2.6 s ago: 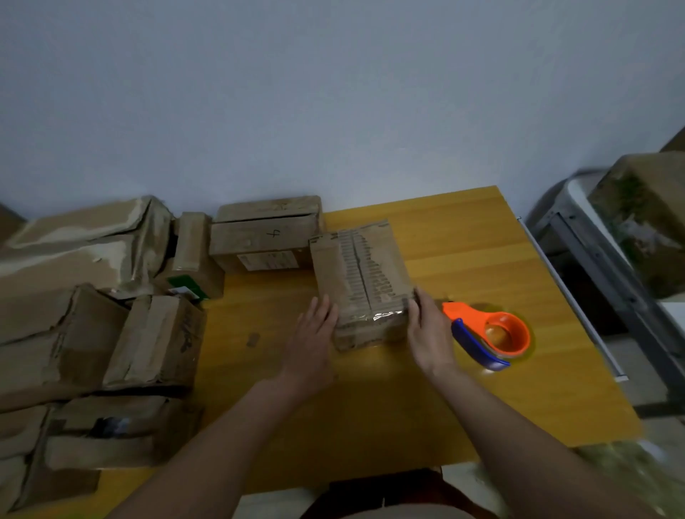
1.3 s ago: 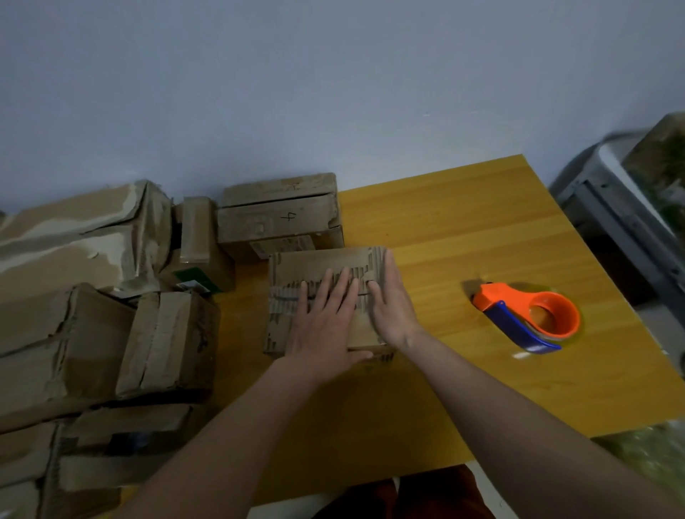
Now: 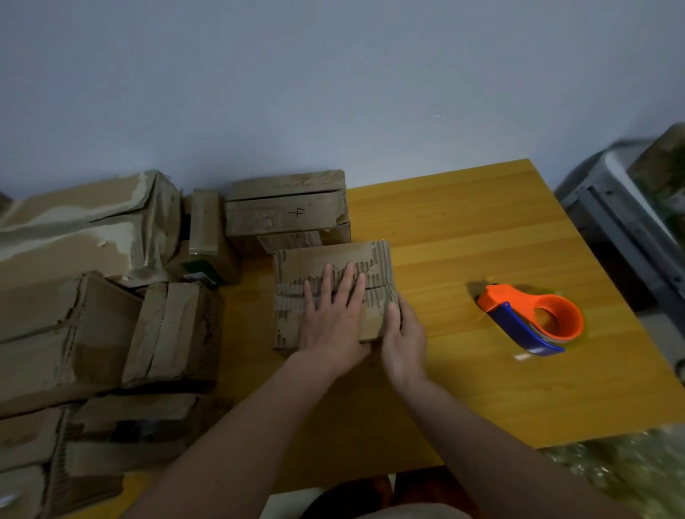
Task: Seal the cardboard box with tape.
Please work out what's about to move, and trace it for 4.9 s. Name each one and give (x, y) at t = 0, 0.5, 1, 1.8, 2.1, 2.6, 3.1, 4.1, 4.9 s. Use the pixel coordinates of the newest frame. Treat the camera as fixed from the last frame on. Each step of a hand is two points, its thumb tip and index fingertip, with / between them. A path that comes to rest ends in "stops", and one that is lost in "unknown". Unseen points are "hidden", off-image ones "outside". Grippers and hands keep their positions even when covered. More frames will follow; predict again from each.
cardboard box with torn corrugated top: (333, 296) (334, 290) (345, 299) (369, 321) (379, 311) (407, 300) (413, 298) (468, 320) (468, 320)
orange and blue tape dispenser: (531, 318) (531, 318) (531, 318) (531, 318) (531, 318) (524, 308) (510, 286) (553, 292) (545, 316)
left hand: (377, 338)/(362, 268) (331, 303)/(293, 268) (289, 278)/(259, 256) (380, 386)/(368, 332) (432, 363)/(430, 292) (475, 310)/(456, 262) (493, 310)/(454, 264) (522, 241)/(519, 247) (459, 220)/(452, 221)
right hand: (390, 303)/(393, 289) (407, 279)/(394, 288) (404, 291)/(431, 293) (424, 298)/(436, 292) (444, 294)/(445, 266) (518, 323)/(544, 305) (536, 305)/(536, 306) (599, 309)/(579, 305) (579, 312)/(558, 330)

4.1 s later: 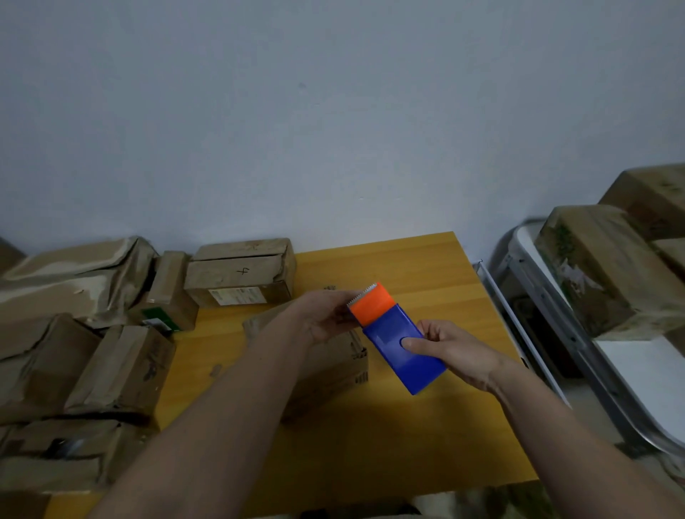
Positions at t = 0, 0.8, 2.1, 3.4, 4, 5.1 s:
cardboard box with torn corrugated top: (314, 353) (314, 353) (304, 341) (305, 345) (304, 338) (301, 341)
orange and blue tape dispenser: (398, 338) (391, 358) (366, 329) (394, 365) (393, 369) (410, 386)
left hand: (366, 296)/(366, 301) (331, 280)/(333, 281) (328, 278)/(331, 283) (332, 326)/(338, 290) (352, 356)/(346, 312) (368, 334)/(342, 299)
right hand: (396, 348)/(405, 347) (383, 349)/(387, 367) (335, 302)/(355, 322) (378, 354)/(392, 370) (381, 360)/(392, 381) (390, 368)/(410, 380)

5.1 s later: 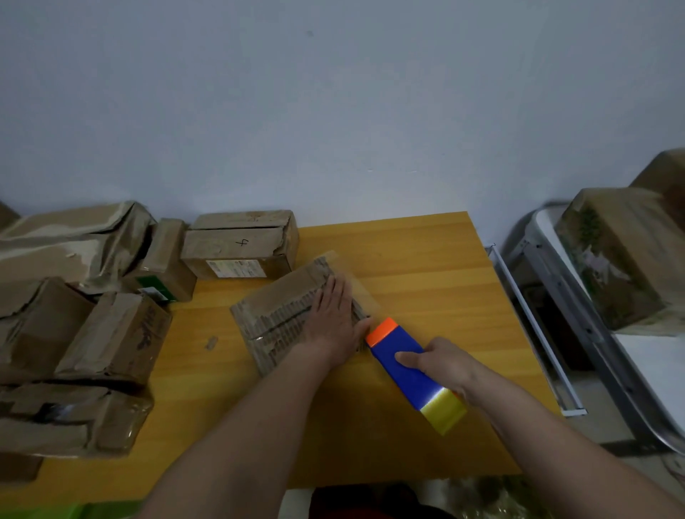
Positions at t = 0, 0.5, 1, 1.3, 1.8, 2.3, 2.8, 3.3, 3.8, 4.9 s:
cardboard box with torn corrugated top: (298, 318) (295, 321) (293, 320) (291, 320) (288, 329) (274, 329) (263, 323) (267, 325) (272, 336) (258, 334)
orange and blue tape dispenser: (412, 370) (448, 331) (445, 356) stops
left hand: (370, 314)/(344, 275) (367, 313)/(333, 274) (366, 334)/(324, 279) (361, 334)/(317, 290) (340, 361)/(322, 305) (292, 375)/(311, 327) (265, 365)/(294, 330) (264, 318)/(258, 276) (227, 285)/(240, 278) (197, 338)/(195, 329)
right hand: (392, 351)/(413, 365) (431, 351)/(449, 345) (403, 321)/(394, 314) (361, 313)/(353, 302) (331, 299)/(330, 288) (314, 300)/(321, 286) (319, 283)/(319, 291) (327, 269)/(317, 292) (312, 278)/(303, 301) (315, 329)/(316, 325)

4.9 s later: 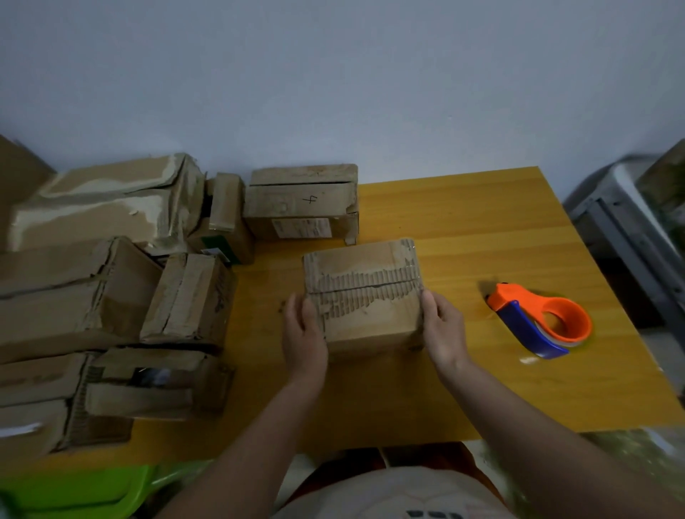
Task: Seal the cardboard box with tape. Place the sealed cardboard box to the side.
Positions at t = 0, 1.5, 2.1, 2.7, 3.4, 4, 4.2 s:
cardboard box with torn corrugated top: (364, 295) (370, 287) (505, 184) (525, 206) (520, 165) (529, 167) (529, 167)
left hand: (305, 300)/(292, 291) (337, 334)/(329, 276) (499, 205)/(484, 174) (520, 259)/(525, 202) (517, 196)/(519, 154) (301, 223)/(274, 187) (274, 208)/(244, 182)
right hand: (427, 290)/(418, 286) (431, 273)/(421, 275) (605, 163)/(583, 164) (594, 232)/(586, 190) (573, 170)/(568, 149) (385, 207)/(386, 189) (346, 196)/(354, 171)

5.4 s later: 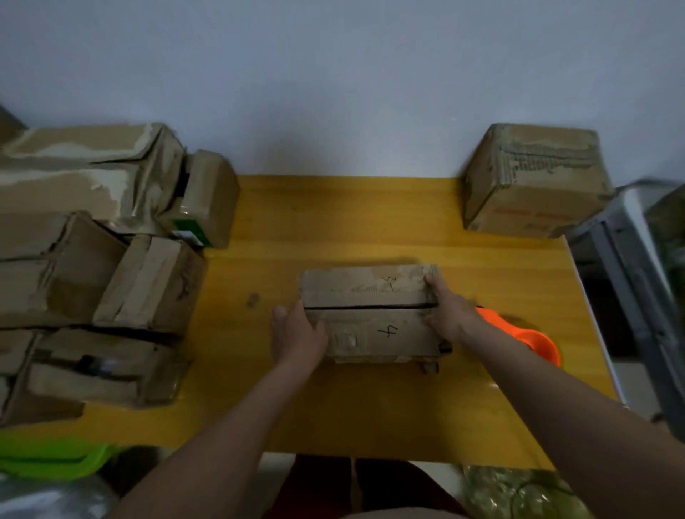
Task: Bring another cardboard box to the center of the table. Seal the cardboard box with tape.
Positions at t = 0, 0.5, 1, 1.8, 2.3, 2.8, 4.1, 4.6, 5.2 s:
cardboard box marked 4: (372, 314) (381, 343) (378, 344) (383, 347) (383, 350) (384, 355) (384, 355) (385, 353) (387, 350)
orange and blue tape dispenser: (521, 338) (521, 338) (521, 338) (470, 285) (411, 329) (410, 332) (390, 332) stops
left hand: (316, 317)/(307, 308) (368, 365)/(351, 307) (400, 394)/(386, 328) (409, 394)/(370, 320) (367, 373)/(335, 316) (342, 312)/(351, 321) (290, 331)/(297, 337) (299, 345)/(289, 325) (348, 384)/(314, 320)
right hand: (426, 314)/(428, 273) (441, 339)/(425, 301) (452, 316)/(448, 309) (486, 306)/(481, 309) (426, 327)/(421, 331) (414, 334)/(415, 330) (364, 328)/(395, 330) (361, 325)/(393, 329) (367, 323)/(406, 327)

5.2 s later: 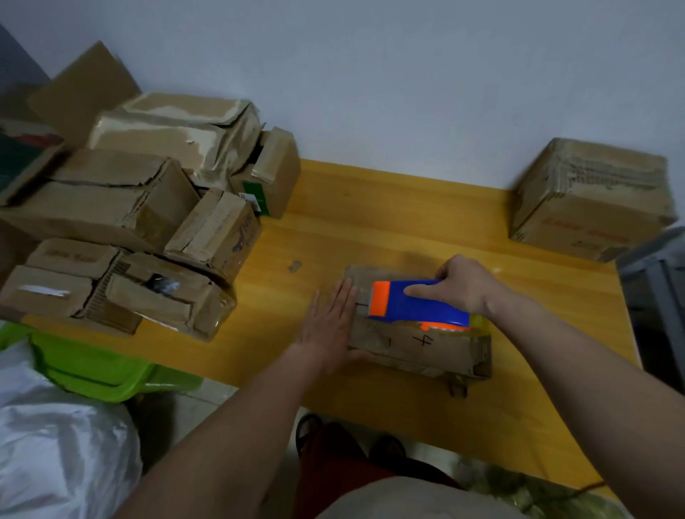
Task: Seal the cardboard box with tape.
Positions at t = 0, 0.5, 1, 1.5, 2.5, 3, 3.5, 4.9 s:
cardboard box marked 4: (415, 326) (417, 322) (414, 322) (396, 304) (363, 278) (359, 274) (362, 270) (374, 285)
orange and blue tape dispenser: (427, 305) (461, 310) (461, 311) (507, 314) (456, 303) (483, 314) (511, 328) (528, 330)
left hand: (373, 351)/(352, 285) (393, 356)/(363, 277) (420, 362)/(387, 289) (393, 340)/(378, 275) (416, 341)/(398, 268) (411, 339)/(410, 273) (416, 332)/(418, 280) (390, 337)/(377, 270)
right hand: (403, 288)/(440, 301) (435, 291)/(473, 299) (428, 300)/(471, 294) (477, 301)/(518, 308) (436, 287)/(469, 302) (461, 297)/(491, 307) (487, 310)/(513, 322) (483, 306)/(493, 299)

